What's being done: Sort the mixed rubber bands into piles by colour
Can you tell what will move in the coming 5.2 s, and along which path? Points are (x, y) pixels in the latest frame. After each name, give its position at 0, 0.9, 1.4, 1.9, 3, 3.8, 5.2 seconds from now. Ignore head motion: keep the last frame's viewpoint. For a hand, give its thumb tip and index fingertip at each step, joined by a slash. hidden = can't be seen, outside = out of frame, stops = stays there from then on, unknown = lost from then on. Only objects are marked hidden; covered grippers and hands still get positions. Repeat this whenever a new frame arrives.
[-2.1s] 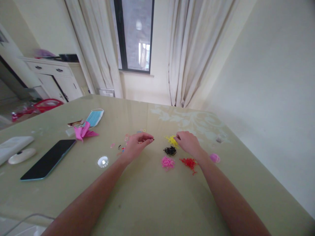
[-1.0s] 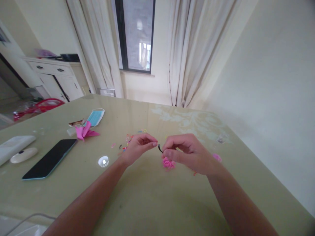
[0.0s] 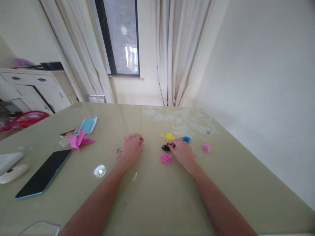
black rubber band: hidden (162, 148) (163, 148) (171, 143) (169, 146) hidden hidden
red rubber band: hidden hidden hidden hidden (145, 138) (161, 148) (162, 149)
left hand: (142, 140)/(143, 142) (160, 146)/(158, 145) (162, 148)/(160, 149) (138, 141)/(141, 142) (146, 138)/(143, 138) (162, 149)/(161, 148) (160, 147)/(159, 150)
right hand: (170, 146)/(169, 148) (163, 152)/(160, 147) (168, 149)/(163, 150) (174, 142)/(171, 144) (171, 145)/(169, 147) (164, 150)/(161, 151) (167, 149)/(163, 153)

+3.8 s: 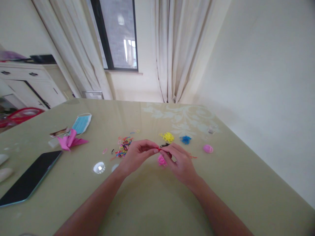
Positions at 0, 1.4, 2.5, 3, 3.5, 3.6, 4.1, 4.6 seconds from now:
red rubber band: (159, 149) (160, 150) (187, 149) (187, 154) hidden hidden hidden hidden
blue rubber band: hidden hidden hidden hidden (146, 136) (152, 141) (161, 150) (163, 154)
left hand: (160, 150)/(159, 149) (158, 148)/(157, 151) (133, 137)/(133, 136) (133, 138)/(136, 136) (144, 135)/(142, 132) (151, 140)/(149, 137) (159, 148)/(158, 142) (162, 155)/(163, 154)
right hand: (162, 151)/(159, 152) (165, 151)/(161, 155) (188, 147)/(187, 150) (191, 154)/(189, 155) (173, 143)/(174, 146) (167, 147)/(166, 146) (165, 152)/(162, 152) (166, 156)/(162, 155)

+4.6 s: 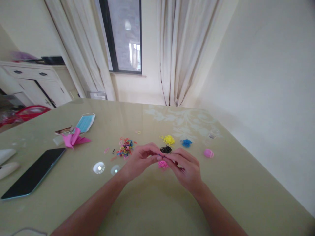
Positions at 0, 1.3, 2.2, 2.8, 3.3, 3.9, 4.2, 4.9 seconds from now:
blue rubber band: (163, 157) (188, 142) hidden hidden hidden hidden hidden hidden
red rubber band: hidden hidden (164, 153) (165, 154) (164, 155) (173, 148) (179, 141) (187, 157)
left hand: (162, 157)/(163, 156) (133, 141)/(135, 144) (160, 155)/(166, 153) (160, 155)/(166, 152) (161, 152)/(163, 156) (139, 141)/(141, 134) (142, 140)/(141, 132) (136, 141)/(137, 143)
right hand: (166, 158)/(162, 157) (189, 140)/(189, 141) (166, 154)/(164, 154) (167, 154)/(165, 156) (169, 155)/(167, 161) (177, 148)/(175, 153) (182, 142)/(181, 145) (188, 152)/(191, 159)

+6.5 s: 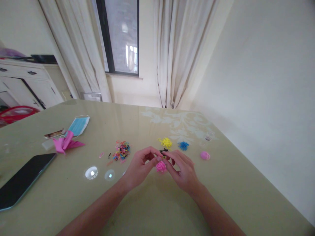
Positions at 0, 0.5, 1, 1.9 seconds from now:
yellow rubber band: (163, 158) (163, 158) (164, 159) (173, 144)
left hand: (163, 157)/(161, 158) (162, 157)/(161, 158) (163, 158)/(160, 158) (131, 144)/(132, 146)
right hand: (165, 160)/(162, 155) (168, 158)/(162, 156) (168, 159)/(162, 158) (175, 144)/(172, 145)

